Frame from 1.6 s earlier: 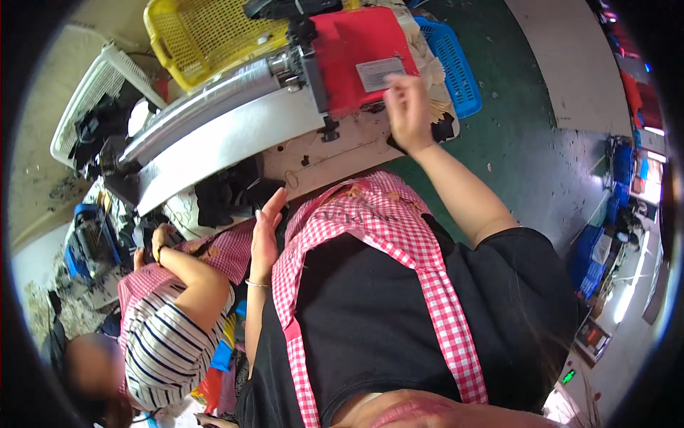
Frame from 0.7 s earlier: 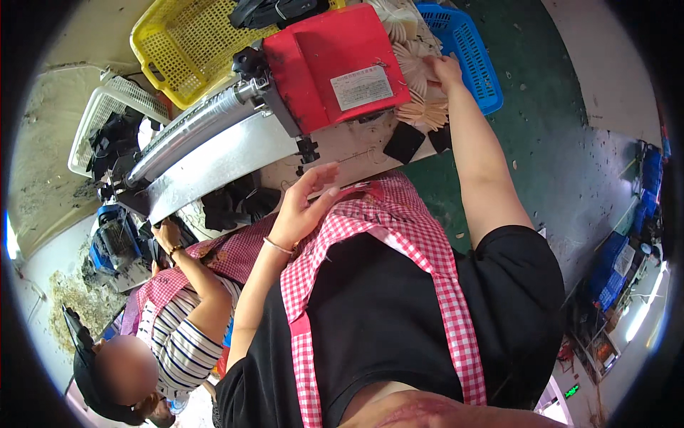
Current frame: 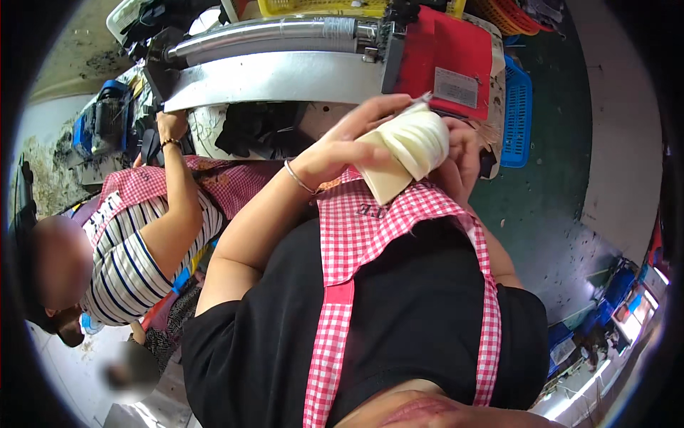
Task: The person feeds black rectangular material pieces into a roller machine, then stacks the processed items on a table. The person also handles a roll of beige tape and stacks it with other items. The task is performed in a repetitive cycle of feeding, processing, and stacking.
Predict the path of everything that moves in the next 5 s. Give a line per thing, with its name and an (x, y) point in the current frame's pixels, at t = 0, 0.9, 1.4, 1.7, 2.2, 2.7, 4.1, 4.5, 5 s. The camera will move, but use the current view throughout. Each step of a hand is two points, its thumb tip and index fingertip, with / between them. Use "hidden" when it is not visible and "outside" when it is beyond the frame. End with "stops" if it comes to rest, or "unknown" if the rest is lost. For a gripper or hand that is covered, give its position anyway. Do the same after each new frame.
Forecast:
stack of cream material pieces: (404, 150) (317, 132) (316, 162) (318, 163) (306, 152) (316, 141) (491, 143) (446, 138) (446, 138)
black adjustment knob: hidden hidden (373, 116) (372, 115) (357, 120) stops
left hand: (385, 149)/(403, 98) (305, 145)/(325, 119) (294, 185)/(318, 140) (294, 185)/(320, 138) (287, 173)/(305, 124) (295, 160)/(302, 110) (471, 156)/(472, 156) (266, 121)/(262, 110) (177, 107)/(175, 97)
right hand: (432, 151)/(442, 134) (364, 127)/(364, 124) (364, 109)/(368, 112) (364, 110)/(370, 117) (359, 117)/(371, 113) (310, 152)/(306, 138) (496, 131)/(518, 119) (267, 82)/(260, 71) (273, 112)/(261, 86)

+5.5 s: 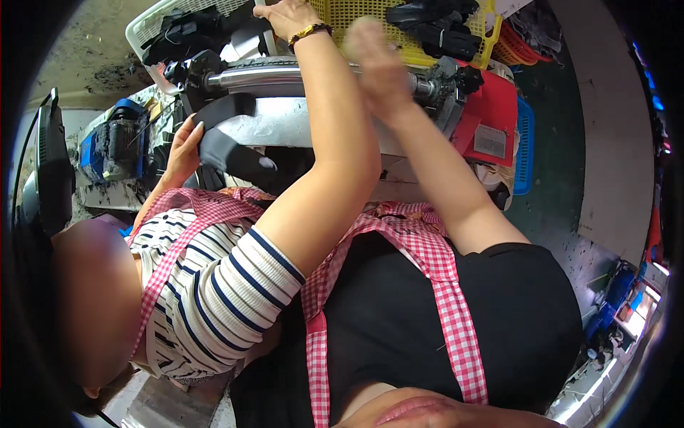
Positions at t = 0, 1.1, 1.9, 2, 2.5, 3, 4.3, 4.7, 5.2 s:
single cream material piece: (361, 37) (380, 80) (395, 199) (420, 202) (443, 185) stops
thick bundle of black strips: (328, 171) (328, 171) (328, 171) (321, 175) (316, 185) (340, 206) (401, 215) (376, 187) (376, 180)
left hand: (324, 153)/(321, 135) (351, 182)/(352, 164) (319, 183)/(301, 170) (328, 177)/(295, 167) (309, 189)/(300, 175) (337, 205)/(344, 194) (372, 222)/(368, 197) (364, 202)/(347, 185) (364, 195)/(346, 180)
right hand: (362, 59)/(356, 36) (357, 101)/(385, 62) (404, 189)/(392, 173) (422, 202)/(416, 185) (382, 200)/(381, 189) (348, 208)/(348, 185) (401, 188)/(415, 203) (405, 186)/(409, 173) (415, 194)/(421, 183)

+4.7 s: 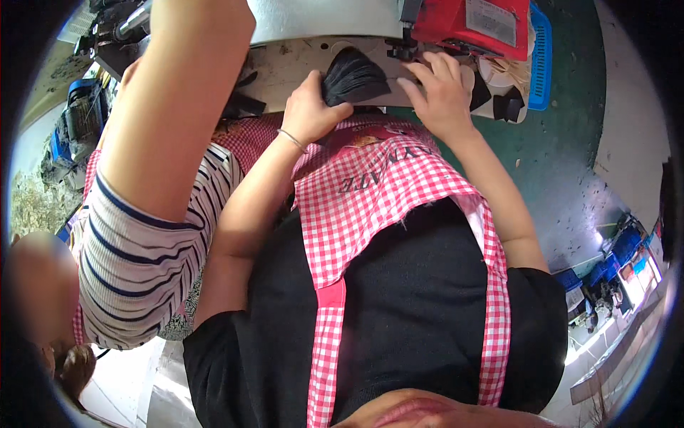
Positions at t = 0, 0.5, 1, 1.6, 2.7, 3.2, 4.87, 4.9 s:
thick bundle of black strips: (351, 81) (349, 76) (366, 84) (361, 85) (354, 87) (357, 89) (343, 65) (343, 64)
left hand: (348, 105)/(324, 86) (350, 97)/(325, 81) (368, 111)/(341, 88) (369, 120)/(342, 95) (357, 103)/(341, 86) (349, 99)/(338, 87) (337, 86)/(321, 60) (337, 86)/(321, 59)
right hand: (403, 81)/(408, 64) (419, 93)/(427, 79) (391, 102)/(394, 82) (391, 100)/(389, 85) (361, 89)/(378, 80) (361, 96)/(381, 77) (426, 104)/(424, 89) (428, 106)/(425, 90)

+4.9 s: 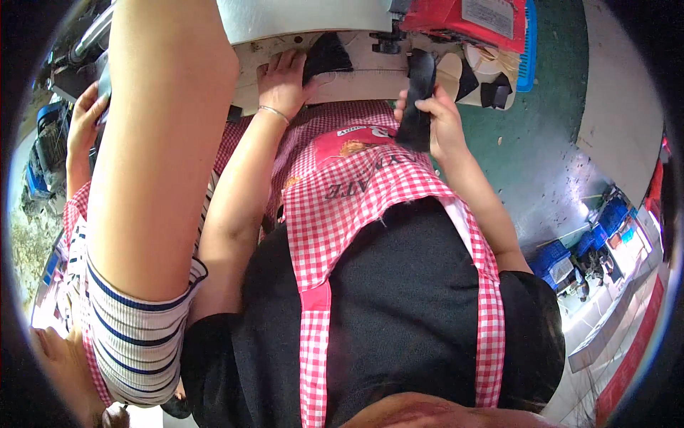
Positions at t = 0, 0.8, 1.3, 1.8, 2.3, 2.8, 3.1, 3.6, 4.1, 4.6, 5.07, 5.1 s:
thick bundle of black strips: (325, 58) (279, 112) stops
small stack of black strips: (417, 100) (278, 92) (242, 41) (252, 60) (265, 70) (259, 62) (269, 59) (270, 60) (259, 67) (258, 70) (255, 76) (256, 76)
black adjustment knob: (386, 47) (388, 54) (390, 59) (398, 83) (424, 92) stops
left hand: (318, 81)/(299, 52) (274, 122)/(259, 80) (186, 78)/(180, 56) (212, 75)/(207, 58) (213, 78)/(199, 80) (216, 58)/(208, 53) (217, 42)/(214, 42) (227, 42)/(212, 51) (221, 57)/(219, 54) (223, 52)/(215, 50) (221, 68)/(219, 52) (219, 66)/(217, 53)
right hand: (419, 102)/(415, 83) (312, 84)/(298, 69) (359, 60)/(364, 67) (363, 86)/(387, 96) unknown

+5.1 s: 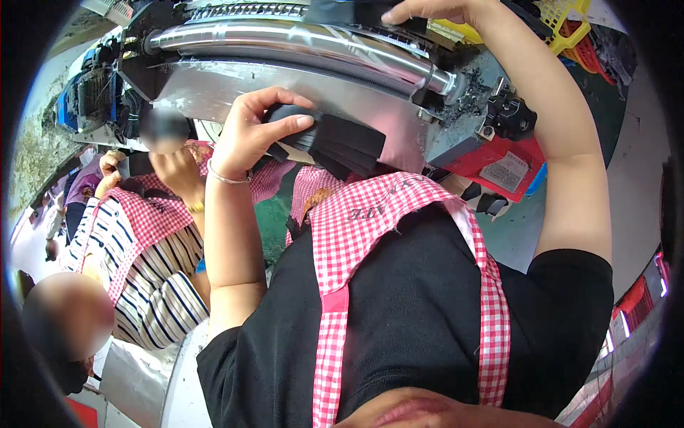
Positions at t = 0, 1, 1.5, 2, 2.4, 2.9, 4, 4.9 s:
small stack of black strips: (331, 137) (332, 113) (336, 113) (345, 120) (339, 105) (379, 7) outside outside
left hand: (308, 120)/(306, 105) (314, 90)/(307, 91) (322, 93)/(309, 91) (322, 95)/(310, 87) (321, 86)/(309, 86) (311, 80)/(295, 72) (355, 68)/(360, 52) outside
right hand: (379, 22)/(376, 20) (366, 27)/(380, 28) (379, 22)/(382, 19) (390, 2)/(378, 4) outside/(373, 9) outside/(371, 5) (384, 12)/(368, 5) outside

